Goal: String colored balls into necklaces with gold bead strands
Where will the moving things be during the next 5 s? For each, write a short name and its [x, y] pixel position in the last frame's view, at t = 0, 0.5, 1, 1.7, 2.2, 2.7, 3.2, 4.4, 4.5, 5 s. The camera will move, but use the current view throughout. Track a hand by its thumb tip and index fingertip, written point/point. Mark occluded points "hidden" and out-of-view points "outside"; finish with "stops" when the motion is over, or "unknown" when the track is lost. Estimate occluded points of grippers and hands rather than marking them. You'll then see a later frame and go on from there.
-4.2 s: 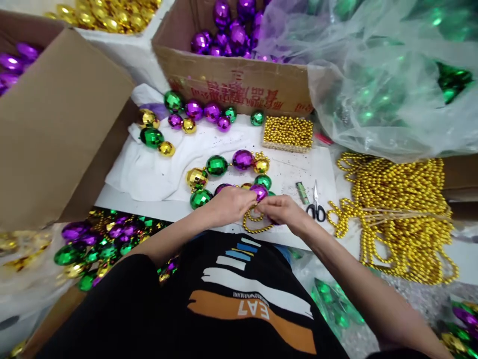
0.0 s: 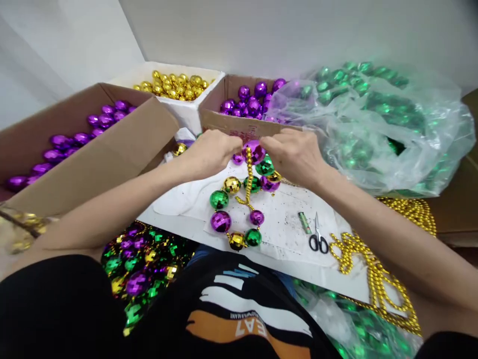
necklace of colored balls with gold bead strand: [243, 194] [238, 186] [232, 177] [232, 187] [230, 190] [229, 192] [236, 198] [238, 210] stops

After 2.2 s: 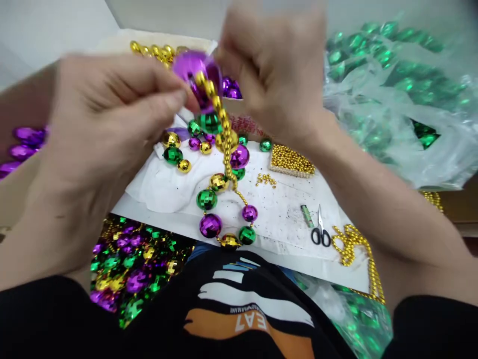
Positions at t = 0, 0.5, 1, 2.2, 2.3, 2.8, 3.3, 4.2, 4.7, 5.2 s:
necklace of colored balls with gold bead strand: [227, 191] [226, 193] [234, 200] [237, 216] [236, 216] [238, 212] [238, 204] [237, 211] [235, 207] [235, 207]

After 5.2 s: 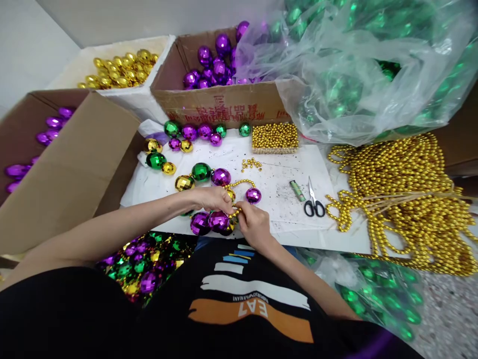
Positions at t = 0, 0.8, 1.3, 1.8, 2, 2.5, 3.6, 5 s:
necklace of colored balls with gold bead strand: [215, 197] [217, 199] [208, 200] [204, 214] [204, 212] [211, 203] [207, 205] [211, 203]
left hand: [237, 214]/[225, 211] [222, 203]/[220, 206] [217, 215]/[216, 217] [208, 210]/[212, 213] [211, 208]/[217, 203] [220, 220]/[222, 222] [232, 214]/[231, 215] [232, 205]/[230, 207]
right hand: [242, 209]/[235, 206] [250, 208]/[246, 211] [222, 208]/[227, 215] [222, 199]/[225, 207] [229, 201]/[231, 207] [246, 213]/[248, 220] [239, 202]/[235, 196] [232, 211]/[228, 210]

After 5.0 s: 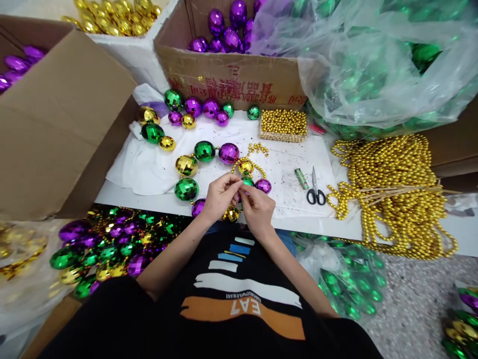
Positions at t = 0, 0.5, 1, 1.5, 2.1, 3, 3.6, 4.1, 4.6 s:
left hand: [245, 182]/[241, 185] [239, 194]/[245, 188] [242, 194]/[239, 198] [244, 184]/[237, 189] [245, 200]/[243, 198] [249, 202]/[244, 198] [249, 206]/[253, 193] [251, 196]/[246, 200] [251, 191]/[243, 190]
right hand: [243, 190]/[237, 189] [240, 199]/[240, 201] [246, 197]/[248, 199] [246, 199]/[239, 197] [250, 201]/[255, 205] [251, 200]/[255, 204] [249, 201]/[253, 205] [251, 196]/[254, 200] [254, 193]/[250, 194]

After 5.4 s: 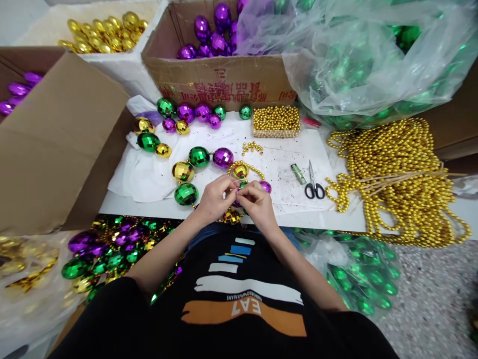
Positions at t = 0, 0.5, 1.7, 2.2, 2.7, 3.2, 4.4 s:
left hand: [234, 189]/[235, 193] [236, 184]/[234, 187] [214, 182]/[210, 189] [216, 180]/[213, 186] [224, 180]/[221, 182] [225, 179]/[220, 182] [246, 183]/[242, 185]
right hand: [236, 195]/[237, 198] [235, 188]/[235, 188] [247, 212]/[250, 218] [254, 191]/[259, 198] [253, 188]/[256, 195] [246, 197]/[247, 204] [243, 173]/[244, 176]

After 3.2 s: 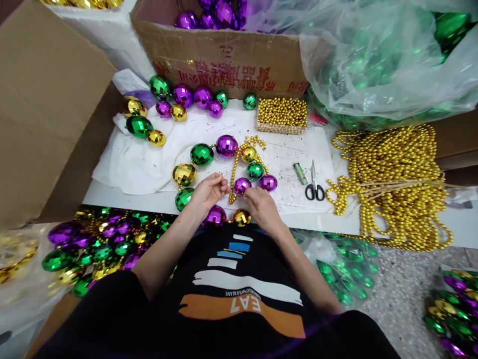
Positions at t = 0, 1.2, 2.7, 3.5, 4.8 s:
left hand: [224, 174]/[219, 178] [249, 183]/[244, 184] [242, 181]/[242, 179] [242, 179]/[239, 178] [218, 172]/[214, 177]
right hand: [246, 196]/[247, 202] [247, 171]/[247, 175] [239, 181]/[238, 185] [240, 179]/[241, 182] [267, 187]/[266, 192]

